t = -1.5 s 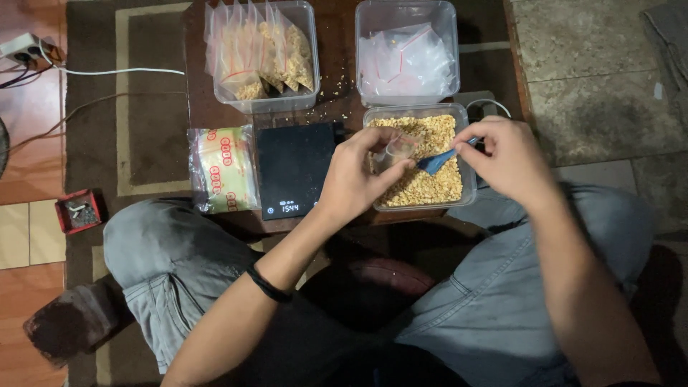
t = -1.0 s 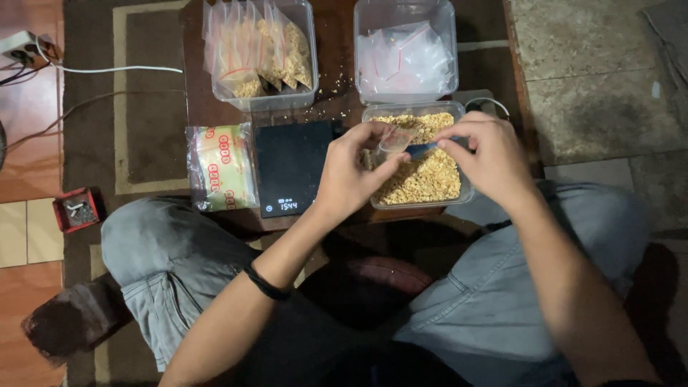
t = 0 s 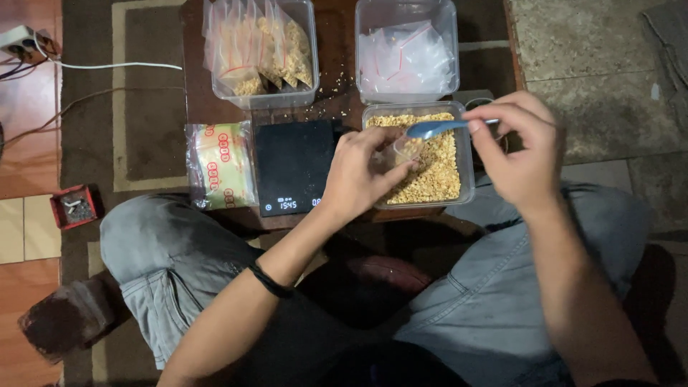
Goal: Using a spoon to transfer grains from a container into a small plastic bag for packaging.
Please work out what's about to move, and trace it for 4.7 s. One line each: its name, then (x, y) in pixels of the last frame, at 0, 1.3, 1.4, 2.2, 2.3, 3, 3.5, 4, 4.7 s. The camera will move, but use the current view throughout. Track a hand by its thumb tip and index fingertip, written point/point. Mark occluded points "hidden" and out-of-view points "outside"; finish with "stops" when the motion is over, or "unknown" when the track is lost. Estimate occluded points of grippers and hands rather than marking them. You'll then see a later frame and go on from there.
blue plastic spoon: (445, 126) (456, 126) (442, 131) (442, 159) (447, 151) (441, 133) (441, 140) (442, 141) (461, 115)
right hand: (473, 124)/(470, 115) (481, 121)/(472, 115) (467, 125)/(458, 119) (457, 152)/(454, 148) (463, 146)/(459, 142) (467, 134)/(465, 123) (459, 138)/(457, 134) (456, 135)/(454, 132) (492, 110)/(490, 111)

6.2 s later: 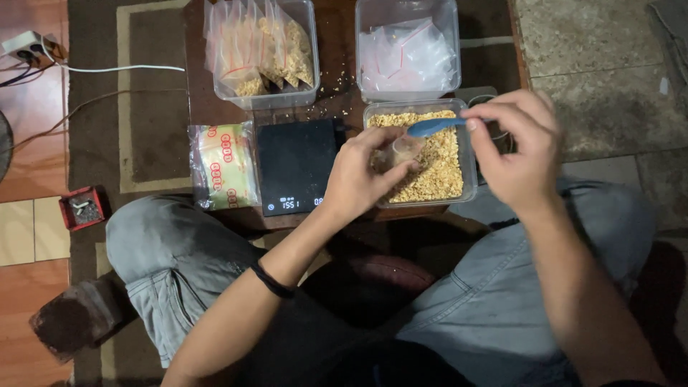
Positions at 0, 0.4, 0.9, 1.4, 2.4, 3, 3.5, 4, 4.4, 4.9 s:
blue plastic spoon: (443, 124) (465, 122) (444, 150) (449, 169) (461, 125) (453, 122) (433, 154) (469, 120) (448, 123) (431, 161)
right hand: (472, 121)/(468, 114) (489, 121)/(484, 115) (461, 146)/(458, 140) (458, 162)/(456, 164) (485, 121)/(478, 114) (481, 120)/(469, 114) (448, 151)/(439, 150) (497, 116)/(487, 106) (481, 115)/(467, 111) (450, 152)/(438, 151)

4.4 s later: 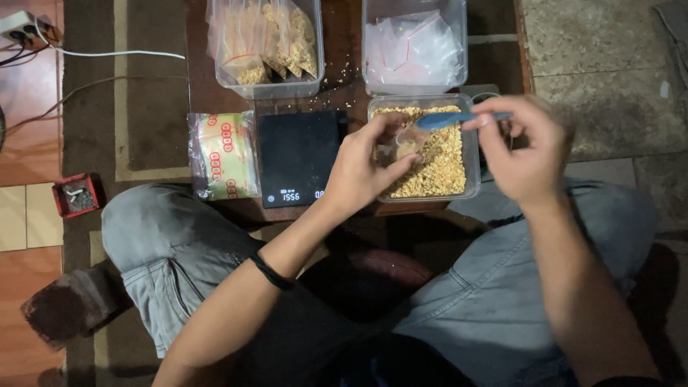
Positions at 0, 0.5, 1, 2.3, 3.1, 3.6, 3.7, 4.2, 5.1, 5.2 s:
blue plastic spoon: (456, 117) (436, 156) (456, 147) (440, 158) (448, 119) (438, 145) (431, 151) (474, 120) (469, 120) (455, 129)
left hand: (415, 160)/(406, 118) (417, 156)/(402, 118) (415, 160)/(405, 114) (414, 148)/(402, 108) (416, 162)/(410, 115) (409, 145)/(398, 107) (409, 147)/(397, 107) (413, 157)/(405, 110) (413, 156)/(404, 111) (413, 150)/(400, 107)
right hand: (490, 111)/(476, 106) (456, 147)/(443, 146) (477, 138)/(464, 136) (454, 152)/(446, 149) (475, 113)/(468, 110) (458, 142)/(449, 139) (451, 149)/(441, 147) (498, 116)/(487, 110) (493, 118)/(487, 108) (478, 127)/(471, 123)

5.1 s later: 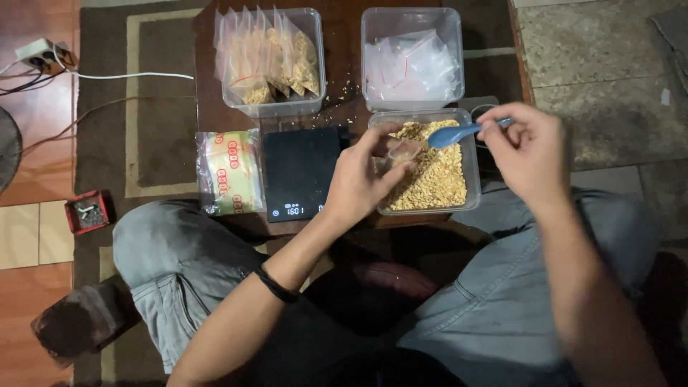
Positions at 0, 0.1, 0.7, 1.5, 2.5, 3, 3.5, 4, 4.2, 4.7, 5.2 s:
blue plastic spoon: (464, 132) (452, 142) (438, 150) (458, 123) (460, 128) (439, 129) (430, 178) (454, 154) (468, 128) (447, 124) (434, 139)
left hand: (410, 169)/(400, 126) (410, 163)/(396, 123) (408, 153)/(391, 116) (410, 172)/(398, 124) (406, 164)/(394, 117) (408, 165)/(393, 116) (404, 156)/(390, 114) (409, 164)/(393, 114) (409, 170)/(395, 121) (410, 166)/(396, 116) (402, 155)/(388, 116)
right hand: (487, 130)/(481, 121) (474, 139)/(467, 135) (457, 147)/(448, 142) (486, 124)/(480, 111) (487, 124)/(476, 120) (471, 126)/(459, 119) (450, 168)/(440, 166) (474, 149)/(466, 146) (494, 125)/(486, 117) (482, 121)/(470, 114) (448, 139)/(441, 135)

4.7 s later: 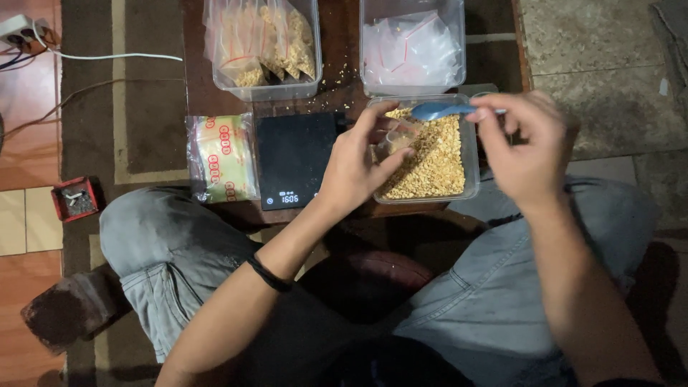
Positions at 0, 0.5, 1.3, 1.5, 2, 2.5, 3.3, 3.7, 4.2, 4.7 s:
blue plastic spoon: (449, 110) (436, 125) (455, 111) (439, 115) (442, 124) (455, 114) (450, 131) (438, 141) (459, 119) (439, 114)
left hand: (410, 154)/(398, 100) (403, 142)/(389, 100) (410, 156)/(391, 101) (408, 150)/(390, 97) (409, 150)/(389, 96) (409, 151)/(390, 96) (406, 145)/(389, 94) (408, 143)/(390, 96) (410, 151)/(393, 99) (406, 151)/(391, 98)
right hand: (487, 107)/(474, 99) (449, 126)/(442, 121) (482, 108)/(475, 99) (470, 113)/(460, 104) (458, 123)/(453, 119) (476, 113)/(469, 108) (474, 129)/(468, 122) (458, 136)/(449, 134) (482, 118)/(470, 111) (469, 111)/(461, 104)

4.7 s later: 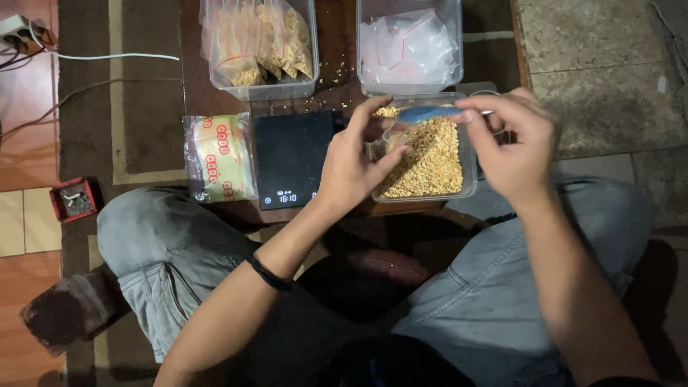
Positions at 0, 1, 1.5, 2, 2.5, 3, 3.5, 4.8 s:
blue plastic spoon: (437, 112) (449, 111) (439, 108) (434, 133) (461, 111) (437, 111) (437, 136) (449, 127)
right hand: (467, 108)/(459, 102) (475, 111)/(464, 103) (466, 108)/(459, 99) (451, 132)/(444, 129) (483, 108)/(473, 100) (462, 110)/(455, 102) (460, 133)/(453, 129) (473, 124)/(463, 119)

